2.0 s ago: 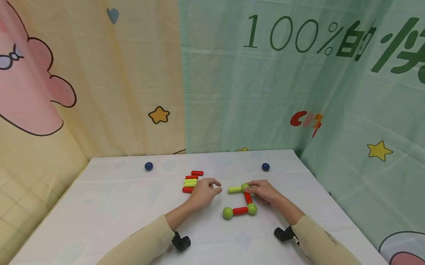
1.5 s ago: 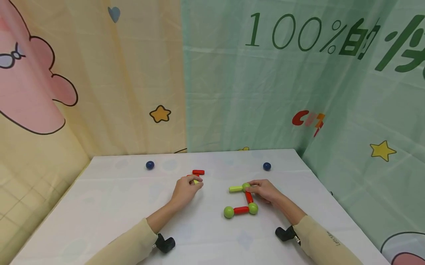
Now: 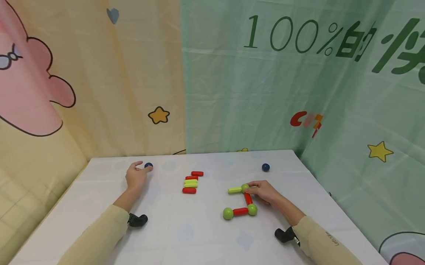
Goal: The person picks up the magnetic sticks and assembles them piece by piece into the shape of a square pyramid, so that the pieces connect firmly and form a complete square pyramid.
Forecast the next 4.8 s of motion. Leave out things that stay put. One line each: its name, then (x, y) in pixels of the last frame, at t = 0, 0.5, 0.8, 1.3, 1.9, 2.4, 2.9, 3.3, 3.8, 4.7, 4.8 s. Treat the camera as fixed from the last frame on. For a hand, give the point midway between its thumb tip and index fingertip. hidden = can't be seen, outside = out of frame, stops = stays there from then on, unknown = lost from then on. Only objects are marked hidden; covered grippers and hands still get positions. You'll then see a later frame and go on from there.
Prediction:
dark blue magnetic ball: (149, 166) (148, 166) (149, 166) (151, 166) (154, 168) (161, 169) (175, 171) (189, 178) (204, 187) (220, 192) (221, 192)
left hand: (143, 165) (144, 168) (145, 168) (147, 168) (151, 169) (157, 169) (172, 172) (186, 177) (202, 187) (219, 194) (220, 194)

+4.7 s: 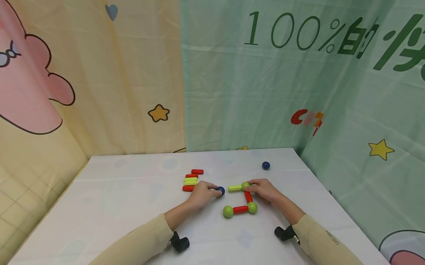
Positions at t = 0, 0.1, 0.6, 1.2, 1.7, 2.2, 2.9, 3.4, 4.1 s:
red magnetic stick: (189, 188) (189, 188) (189, 188) (189, 188) (189, 188) (189, 188) (190, 190) (196, 194) (215, 199)
left hand: (219, 192) (220, 192) (222, 190) (219, 190) (205, 189) (192, 188) (188, 190) (194, 197) (214, 201)

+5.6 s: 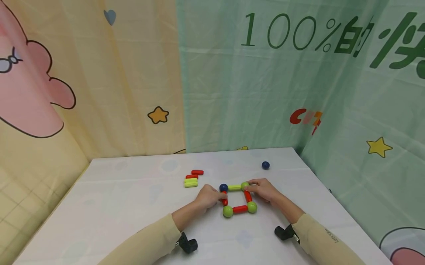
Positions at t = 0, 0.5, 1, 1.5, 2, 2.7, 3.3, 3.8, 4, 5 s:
lime green magnetic stick: (191, 185) (191, 185) (191, 185) (191, 185) (191, 185) (191, 185) (192, 184) (194, 186) (194, 187) (210, 189)
left hand: (222, 200) (224, 203) (223, 202) (222, 202) (209, 193) (190, 185) (189, 186) (191, 188) (191, 189) (208, 191)

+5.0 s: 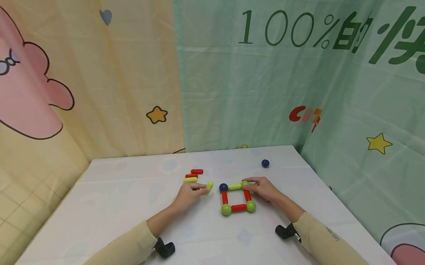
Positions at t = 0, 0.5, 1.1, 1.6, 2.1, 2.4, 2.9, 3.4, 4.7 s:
magnetic stick and ball frame: (236, 197) (236, 197) (236, 197) (236, 197) (236, 197) (236, 198) (233, 196) (227, 196) (225, 197)
dark blue magnetic ball: (223, 188) (223, 188) (223, 188) (223, 188) (223, 188) (223, 188) (224, 184) (230, 183) (233, 185)
red magnetic stick: (224, 197) (224, 197) (224, 197) (224, 197) (224, 197) (224, 196) (222, 192) (220, 186) (223, 187)
lime green magnetic stick: (209, 188) (218, 192) (228, 197) (227, 201) (227, 202) (228, 202) (218, 195) (211, 182) (212, 179)
left hand: (207, 190) (216, 194) (227, 200) (226, 203) (226, 205) (227, 210) (218, 202) (210, 188) (208, 184)
right hand: (242, 186) (242, 186) (242, 186) (242, 186) (242, 186) (242, 186) (243, 190) (241, 204) (232, 185)

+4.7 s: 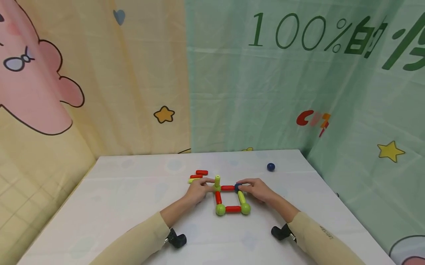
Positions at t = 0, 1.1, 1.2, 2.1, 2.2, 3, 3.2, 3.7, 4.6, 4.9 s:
lime green magnetic stick: (193, 180) (196, 180) (196, 180) (199, 180) (200, 181) (204, 185) (207, 187) (217, 193) (224, 199) (222, 200)
left hand: (213, 186) (196, 181) (196, 181) (200, 182) (200, 181) (204, 185) (206, 187) (215, 193) (222, 198) (220, 199)

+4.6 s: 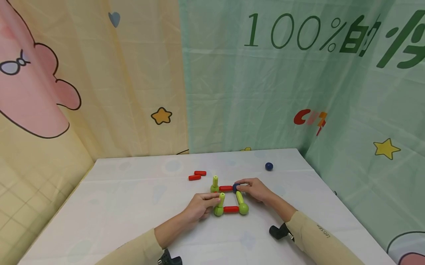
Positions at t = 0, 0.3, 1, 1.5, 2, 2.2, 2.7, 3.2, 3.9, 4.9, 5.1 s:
dark blue magnetic ball: (236, 188) (236, 188) (236, 188) (239, 190) (240, 199) (239, 202) stops
red magnetic stick: (226, 188) (226, 188) (226, 189) (229, 188) (233, 190) (234, 192) stops
lime green magnetic stick: (215, 181) (215, 181) (215, 181) (219, 177) (227, 176) (230, 176) (233, 177) stops
lime green magnetic stick: (221, 199) (220, 200) (218, 200) (213, 194) (210, 185) (211, 183) (212, 181) stops
left hand: (220, 198) (218, 199) (218, 209) (211, 201) (207, 191) (207, 189) (209, 185) (209, 185) (207, 184) (197, 177) (196, 177)
right hand: (235, 187) (235, 187) (234, 187) (237, 191) (240, 199) (239, 202) (237, 204) (235, 185) stops

